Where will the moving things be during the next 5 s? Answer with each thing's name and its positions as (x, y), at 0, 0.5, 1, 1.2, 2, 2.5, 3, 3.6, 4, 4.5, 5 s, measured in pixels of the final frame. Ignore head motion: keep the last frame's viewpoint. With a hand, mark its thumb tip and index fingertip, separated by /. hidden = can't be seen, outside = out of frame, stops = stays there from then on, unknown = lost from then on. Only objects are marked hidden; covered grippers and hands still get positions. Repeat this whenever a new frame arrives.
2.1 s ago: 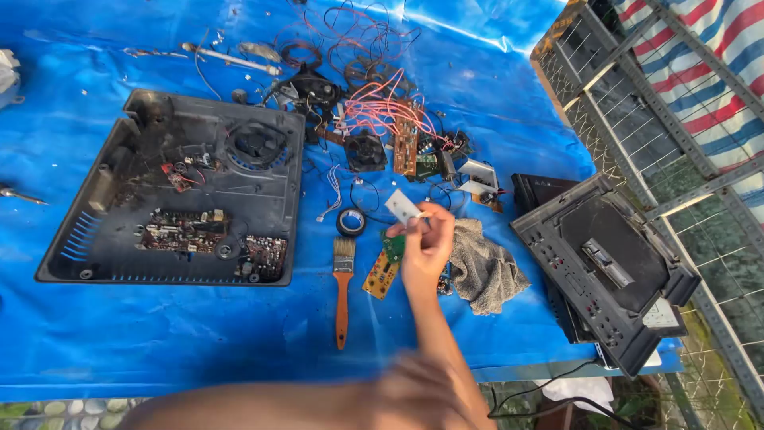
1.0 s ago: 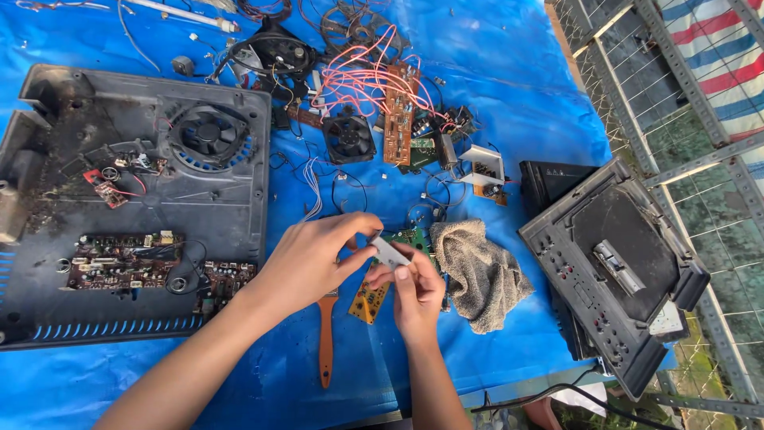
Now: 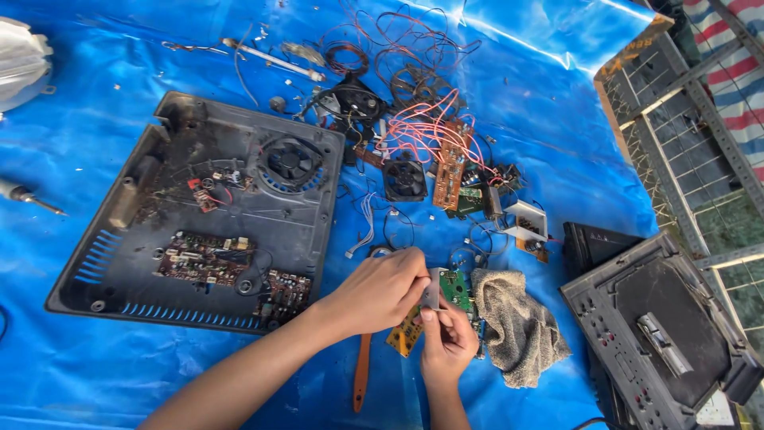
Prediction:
small silver metal heatsink: (432, 289) (423, 270) (370, 219) (401, 207) (389, 217) (396, 229) (374, 230) (396, 226) (393, 220) (414, 249) (377, 274)
left hand: (427, 279)/(413, 284) (418, 256)/(411, 260) (350, 215)/(367, 209) (372, 225)/(388, 194) (380, 232)/(375, 231) (379, 236)/(375, 245) (381, 242)/(384, 197) (381, 235)/(390, 188) (380, 227)/(378, 185) (397, 282)/(397, 235) (372, 299)/(375, 255)
right hand: (426, 313)/(439, 293) (418, 291)/(428, 274) (368, 256)/(383, 225) (413, 245)/(420, 220) (395, 251)/(396, 227) (394, 263)/(393, 241) (387, 269)/(381, 248) (409, 265)/(428, 222) (413, 255)/(419, 220) (426, 266)/(443, 235) (442, 327)/(457, 345)

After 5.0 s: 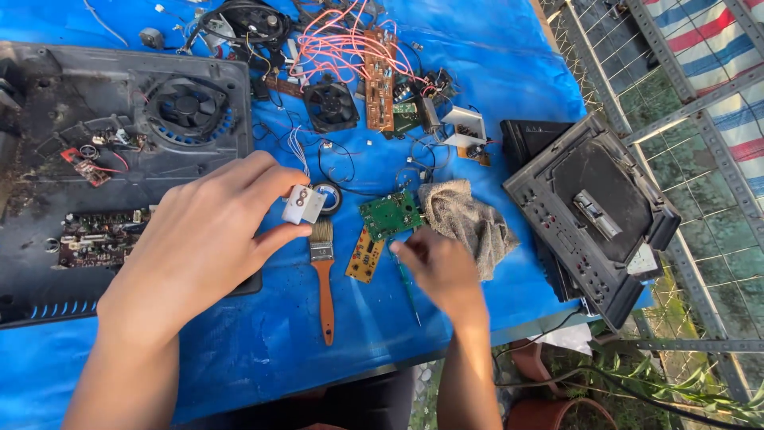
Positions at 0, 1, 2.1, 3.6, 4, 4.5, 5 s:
small silver metal heatsink: (303, 205) (330, 242) (340, 245) (341, 237) (342, 237) (338, 237) (342, 245)
green-handled screwdriver: (406, 282) (415, 260) (377, 212) (359, 216) (351, 216) (354, 221) hidden
left hand: (304, 233)/(297, 185) (324, 254)/(301, 226) (333, 259)/(312, 242) (339, 247)/(330, 231) (340, 246)/(329, 231) (338, 246)/(325, 207) (329, 241)/(330, 204)
right hand: (392, 246)/(411, 260) (419, 265)/(421, 229) (405, 177)/(385, 189) (386, 200)/(357, 212) (370, 188)/(349, 207) (374, 187)/(364, 214) (369, 187)/(366, 218)

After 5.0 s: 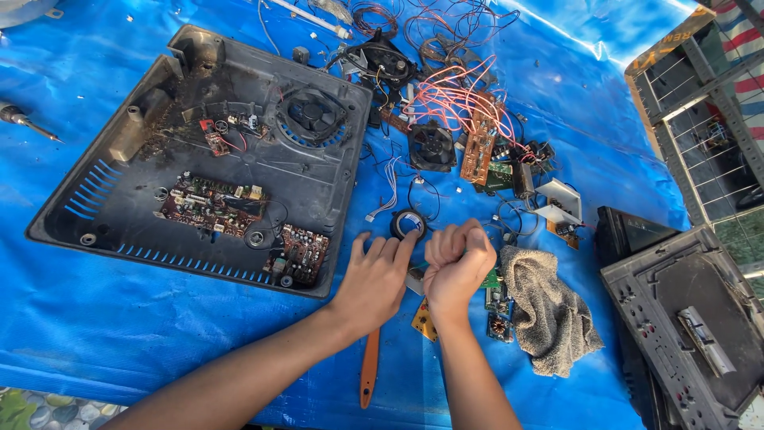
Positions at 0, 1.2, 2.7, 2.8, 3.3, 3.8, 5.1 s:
left hand: (400, 273)/(416, 235) (408, 291)/(401, 263) (408, 287)/(405, 270) stops
right hand: (471, 226)/(457, 257) (496, 237)/(463, 256) (509, 244)/(469, 257) (503, 241)/(466, 255) (492, 237)/(454, 252) (442, 232)/(428, 266) (507, 237)/(472, 259)

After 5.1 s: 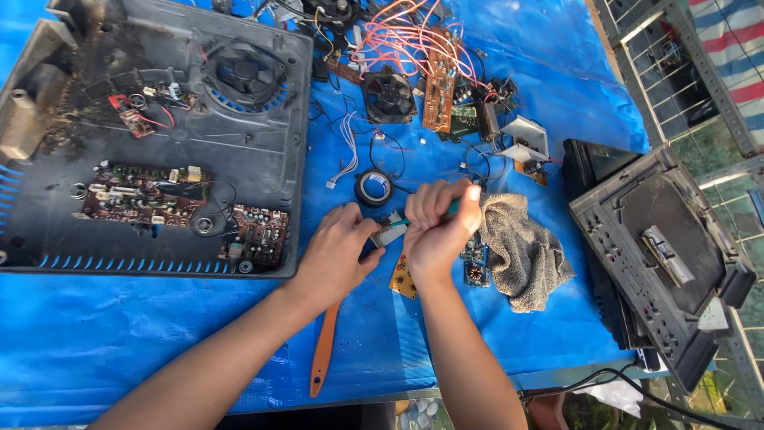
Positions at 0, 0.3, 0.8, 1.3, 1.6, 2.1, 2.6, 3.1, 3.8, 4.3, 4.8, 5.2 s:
green-handled screwdriver: (430, 214) (421, 212) (417, 211) (411, 213) (413, 216) (412, 216) (416, 215) (409, 213) (411, 217) (412, 220) (410, 217) (416, 212)
right hand: (473, 186)/(441, 214) (456, 181)/(425, 211) (450, 186)/(417, 210) (449, 186)/(414, 213) (454, 189)/(418, 215) (452, 190)/(416, 217) (456, 190)/(421, 217) (438, 190)/(405, 218) (421, 218)/(394, 232) (447, 206)/(414, 221) (444, 203)/(409, 217) (456, 194)/(417, 213)

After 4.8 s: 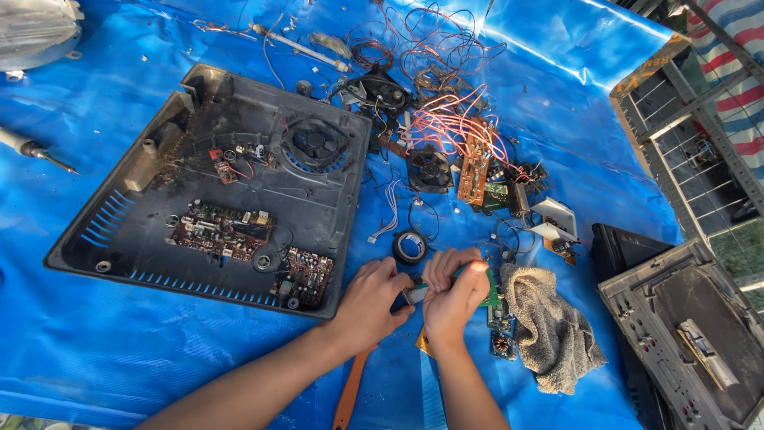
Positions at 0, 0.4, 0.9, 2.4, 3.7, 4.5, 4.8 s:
right hand: (477, 268)/(444, 277) (489, 262)/(451, 275) (478, 250)/(445, 275) (458, 260)/(431, 279) (461, 248)/(429, 271) (474, 249)/(439, 270) (471, 246)/(438, 269)

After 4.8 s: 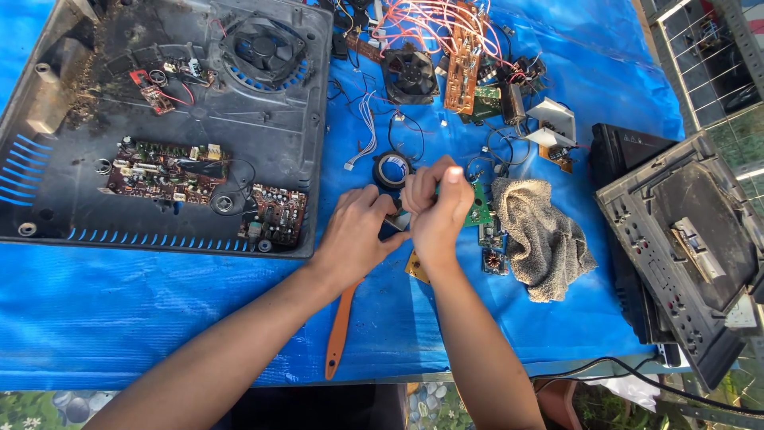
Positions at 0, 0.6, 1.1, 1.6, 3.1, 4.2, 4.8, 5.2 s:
green-handled screwdriver: (427, 198) (429, 198) (425, 190) (428, 193) (472, 199) (450, 190) (441, 189) (439, 178)
right hand: (460, 166)/(424, 195) (460, 170)/(427, 201) (459, 162)/(421, 186) (456, 167)/(426, 200) (527, 191)/(482, 201) (488, 173)/(442, 189) (476, 157)/(439, 183) (468, 152)/(435, 182)

